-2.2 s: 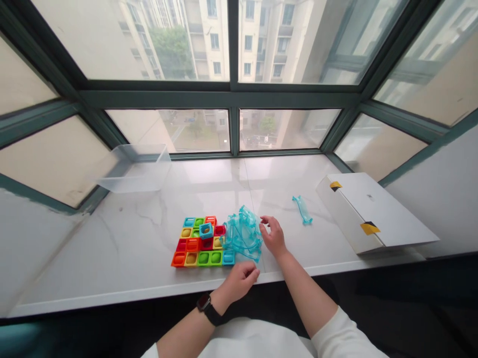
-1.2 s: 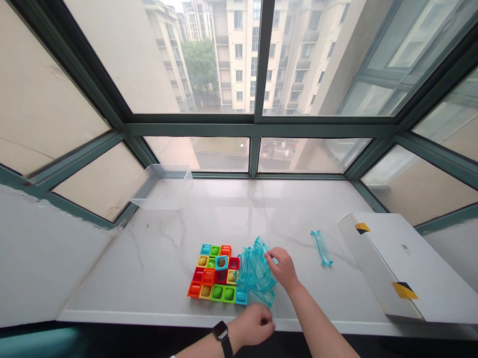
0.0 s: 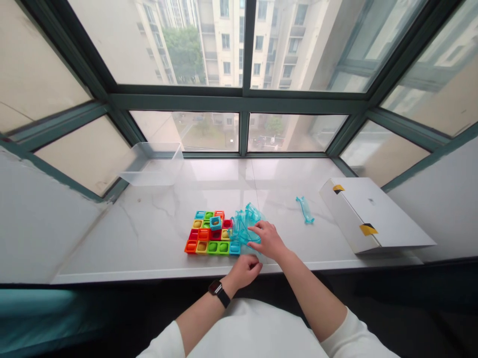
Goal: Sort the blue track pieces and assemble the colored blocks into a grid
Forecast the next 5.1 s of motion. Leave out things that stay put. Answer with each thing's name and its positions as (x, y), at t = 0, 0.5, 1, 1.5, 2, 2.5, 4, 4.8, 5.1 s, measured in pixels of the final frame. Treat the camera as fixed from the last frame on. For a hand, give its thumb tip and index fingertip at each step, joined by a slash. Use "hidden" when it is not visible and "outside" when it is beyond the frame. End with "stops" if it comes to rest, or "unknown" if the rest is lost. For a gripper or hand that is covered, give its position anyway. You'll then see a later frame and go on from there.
curved translucent blue track piece: hidden (254, 231) (262, 238) (267, 251) (267, 246) (276, 248) (300, 210) (288, 208) (288, 209)
left hand: (261, 265)/(254, 273) (261, 264)/(253, 272) (260, 257)/(258, 271) (266, 248)/(266, 244) (264, 251)/(263, 257) (264, 256)/(271, 253) (260, 262)/(266, 266) stops
right hand: (249, 243)/(248, 229) (253, 236)/(251, 230) (264, 234)/(261, 228) (273, 247)/(265, 233) (267, 236)/(270, 245) (280, 230)/(281, 240) (299, 226)/(297, 224) (288, 219)/(286, 218) (288, 219)/(285, 219)

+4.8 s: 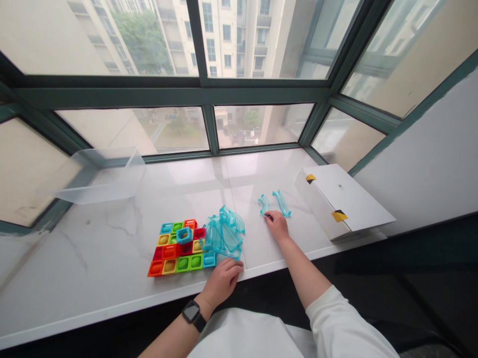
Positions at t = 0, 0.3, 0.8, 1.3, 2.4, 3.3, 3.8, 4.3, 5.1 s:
right hand: (266, 216)/(264, 216) (266, 217)/(264, 216) (266, 216)/(263, 216) (266, 216)/(264, 216) (268, 222)/(267, 219) (220, 238)/(225, 244) (223, 237)/(224, 245) (223, 236)/(223, 241) (227, 247)/(223, 239)

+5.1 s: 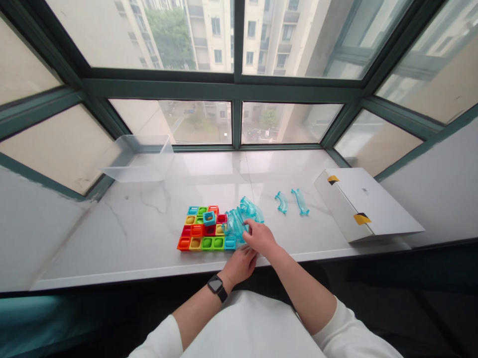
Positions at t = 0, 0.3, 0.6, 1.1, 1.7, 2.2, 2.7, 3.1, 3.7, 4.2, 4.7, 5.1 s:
straight translucent blue track piece: hidden (245, 231) (247, 231) (248, 228) (251, 223) (255, 223) (248, 229) (250, 226) (246, 237) (251, 229) (261, 219) (261, 217)
left hand: (255, 257)/(263, 252) (255, 257)/(262, 253) (256, 258)/(264, 251) (248, 249)/(250, 239) (233, 238)/(232, 230) (228, 238)/(235, 233) (247, 232)/(245, 228) (248, 232)/(245, 238) (235, 219)/(239, 241) (246, 228)/(248, 235) (267, 247)/(270, 242) (262, 240)/(263, 238)
right hand: (247, 233)/(243, 226) (253, 236)/(247, 230) (256, 235)/(250, 230) (255, 231)/(249, 226) (261, 227)/(255, 222) (264, 232)/(259, 226) (256, 237)/(252, 229) (253, 241)/(248, 231) (249, 248)/(243, 237) (257, 243)/(252, 234) (268, 235)/(266, 225) (268, 244)/(265, 231)

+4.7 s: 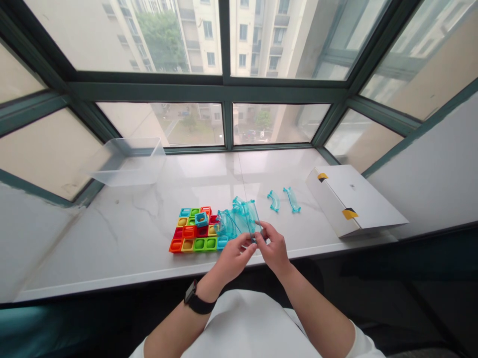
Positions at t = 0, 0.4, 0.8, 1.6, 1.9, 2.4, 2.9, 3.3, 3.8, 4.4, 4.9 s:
straight translucent blue track piece: (252, 218) (251, 216) (263, 213) (260, 200) (258, 202) stops
left hand: (257, 245)/(260, 240) (253, 238)/(254, 237) (258, 243)/(261, 236) (244, 259)/(239, 270) stops
right hand: (258, 233)/(256, 223) (258, 242)/(255, 230) (265, 235)/(264, 226) (261, 212)/(261, 208) (259, 213)/(258, 209) (259, 217)/(258, 211) (259, 217)/(257, 211) (259, 216)/(257, 211) (259, 216)/(257, 211) (261, 217)/(258, 210) (263, 217)/(257, 212)

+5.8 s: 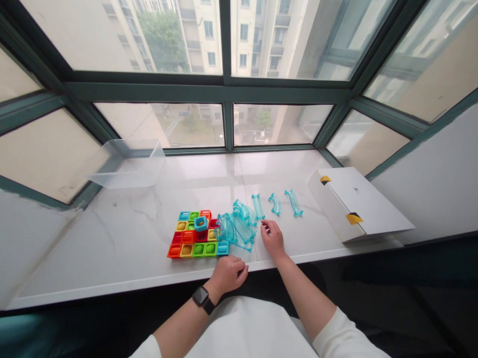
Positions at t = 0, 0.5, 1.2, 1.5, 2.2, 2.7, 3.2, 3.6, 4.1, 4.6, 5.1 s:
curved translucent blue track piece: hidden hidden hidden hidden (231, 230) (241, 228) (241, 232) (243, 232) (253, 237) (244, 233) (253, 228)
left hand: (246, 266)/(240, 276) (246, 267)/(241, 276) (246, 267)/(241, 276) (246, 267)/(241, 276) (245, 268)/(241, 276) (245, 268)/(238, 280) (239, 236)/(240, 235) (240, 237)/(238, 245) (246, 247)/(245, 254) (243, 240)/(235, 254) (253, 240)/(256, 238)
right hand: (263, 226)/(260, 222) (251, 231)/(248, 227) (251, 232)/(247, 227) (252, 238)/(252, 234) (236, 226)/(235, 228) (246, 228)/(246, 222) (243, 228)/(243, 231) (246, 227)/(252, 242) (257, 219)/(261, 236) (250, 236)/(246, 231) (264, 231)/(260, 214)

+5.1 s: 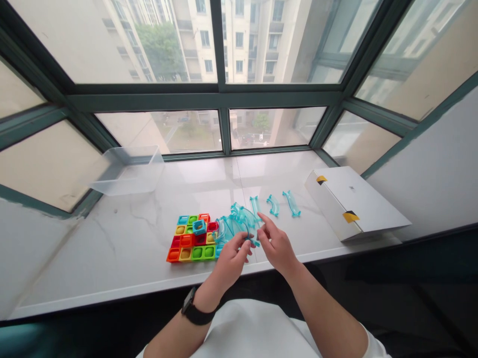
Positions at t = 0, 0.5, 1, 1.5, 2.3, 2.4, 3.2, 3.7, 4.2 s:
curved translucent blue track piece: (250, 229) (270, 224) (292, 209) (280, 200) (276, 200) stops
left hand: (251, 241)/(254, 239) (266, 235)/(269, 231) (281, 257)/(287, 245) (277, 254)/(283, 244) (278, 254)/(283, 251) (278, 254)/(284, 252) (279, 254)/(284, 254) stops
right hand: (260, 231)/(257, 215) (273, 243)/(269, 235) (296, 225)/(292, 223) (283, 212)/(280, 210) (277, 212)/(274, 211) stops

